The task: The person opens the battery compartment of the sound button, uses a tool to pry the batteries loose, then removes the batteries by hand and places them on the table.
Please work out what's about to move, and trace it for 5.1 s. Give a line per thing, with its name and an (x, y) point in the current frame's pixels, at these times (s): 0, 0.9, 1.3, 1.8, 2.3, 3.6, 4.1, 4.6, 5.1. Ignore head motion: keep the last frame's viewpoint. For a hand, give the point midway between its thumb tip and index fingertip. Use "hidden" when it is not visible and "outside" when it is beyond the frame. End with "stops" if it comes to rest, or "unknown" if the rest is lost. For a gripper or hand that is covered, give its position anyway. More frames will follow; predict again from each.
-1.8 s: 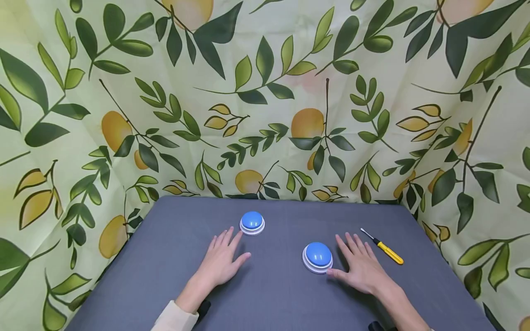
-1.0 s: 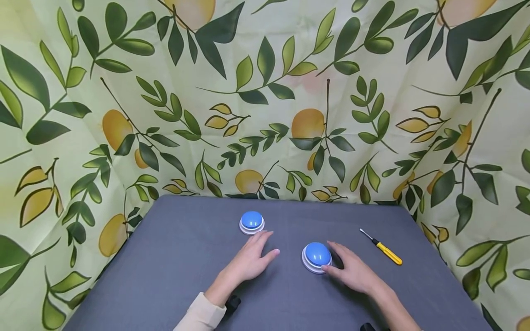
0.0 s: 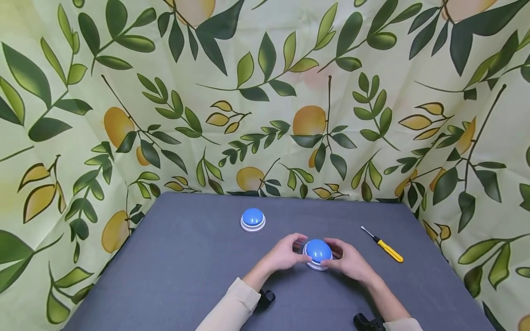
blue and white sound button: (317, 253) (310, 252) (301, 251) (291, 248) (286, 241) (283, 227) (284, 234) (287, 235) (293, 226)
left hand: (313, 252) (309, 252) (300, 250) (288, 247) (283, 242) (280, 225) (281, 231) (285, 230) (287, 225)
right hand: (326, 254) (318, 253) (309, 251) (297, 247) (294, 241) (294, 227) (291, 230) (295, 229) (305, 222)

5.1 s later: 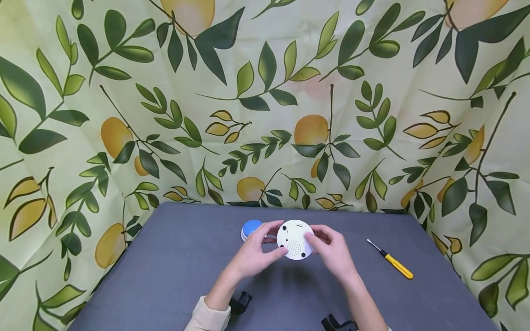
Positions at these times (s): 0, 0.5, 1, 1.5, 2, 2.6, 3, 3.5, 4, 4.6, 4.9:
white battery cover: hidden hidden hidden hidden hidden hidden hidden (293, 235) (295, 232) (305, 218) (311, 217)
left hand: (289, 238) (292, 241) (295, 241) (296, 243) (298, 245) (299, 247) (297, 245) (293, 243) stops
right hand: (308, 235) (304, 236) (300, 240) (301, 239) (300, 240) (302, 241) (302, 239) (299, 239) (297, 233) (313, 218) (318, 217)

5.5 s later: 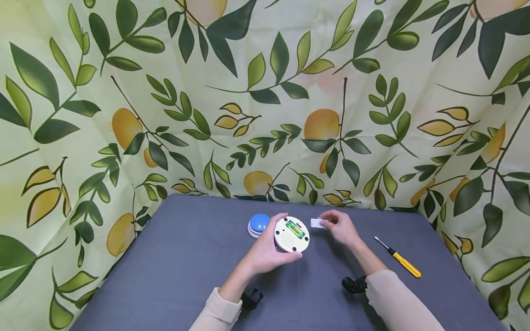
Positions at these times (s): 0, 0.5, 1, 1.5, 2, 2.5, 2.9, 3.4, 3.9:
yellow-handled screwdriver: (399, 257) (399, 257) (399, 257) (399, 257) (399, 257) (399, 257) (399, 257) (398, 258) (389, 254)
right hand: (325, 222) (324, 225) (328, 226) (345, 228) (361, 241) (395, 251) (409, 259) (409, 265) (400, 258)

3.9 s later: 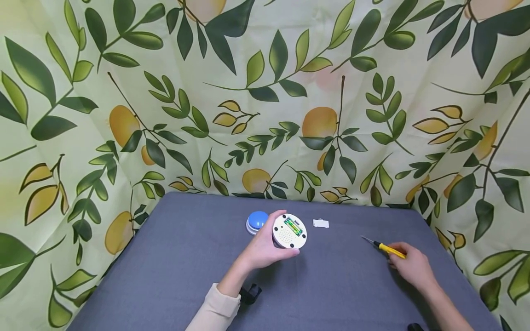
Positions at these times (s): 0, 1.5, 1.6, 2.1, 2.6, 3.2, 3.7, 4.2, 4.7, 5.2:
yellow-handled screwdriver: (387, 248) (342, 230) (341, 225) (338, 221) (338, 223) (338, 232) (338, 231) (335, 233) stops
right hand: (396, 253) (346, 232) (347, 229) (343, 224) (341, 227) (341, 232) (343, 232) (339, 235) stops

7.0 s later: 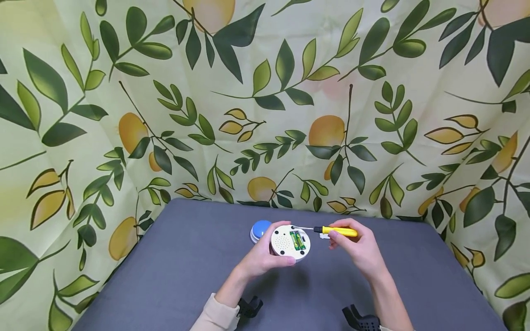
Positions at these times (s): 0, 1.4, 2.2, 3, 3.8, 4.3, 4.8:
blue and white sound button: (290, 243) (293, 248) (296, 253) (293, 249) (289, 244) stops
yellow-handled screwdriver: (327, 230) (328, 231) (332, 236) (330, 233) (337, 233) (362, 239) (384, 249)
left hand: (296, 244) (299, 250) (302, 254) (300, 251) (294, 245) stops
right hand: (334, 233) (336, 235) (339, 236) (337, 233) (345, 236) (369, 241) (392, 252)

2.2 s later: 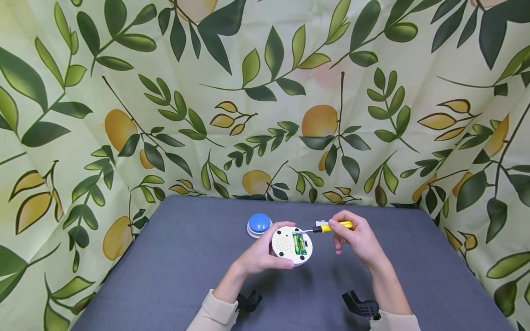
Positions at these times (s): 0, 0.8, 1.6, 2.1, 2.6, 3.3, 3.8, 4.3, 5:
blue and white sound button: (291, 246) (289, 242) (284, 237) stops
yellow-handled screwdriver: (325, 228) (324, 226) (329, 225) (355, 229) (378, 238) (393, 249) (389, 254) (390, 256) (391, 260)
left hand: (298, 246) (296, 243) (290, 238) stops
right hand: (334, 227) (333, 225) (340, 227) (365, 231) (387, 240) (403, 254) (401, 252) (379, 236) (346, 227)

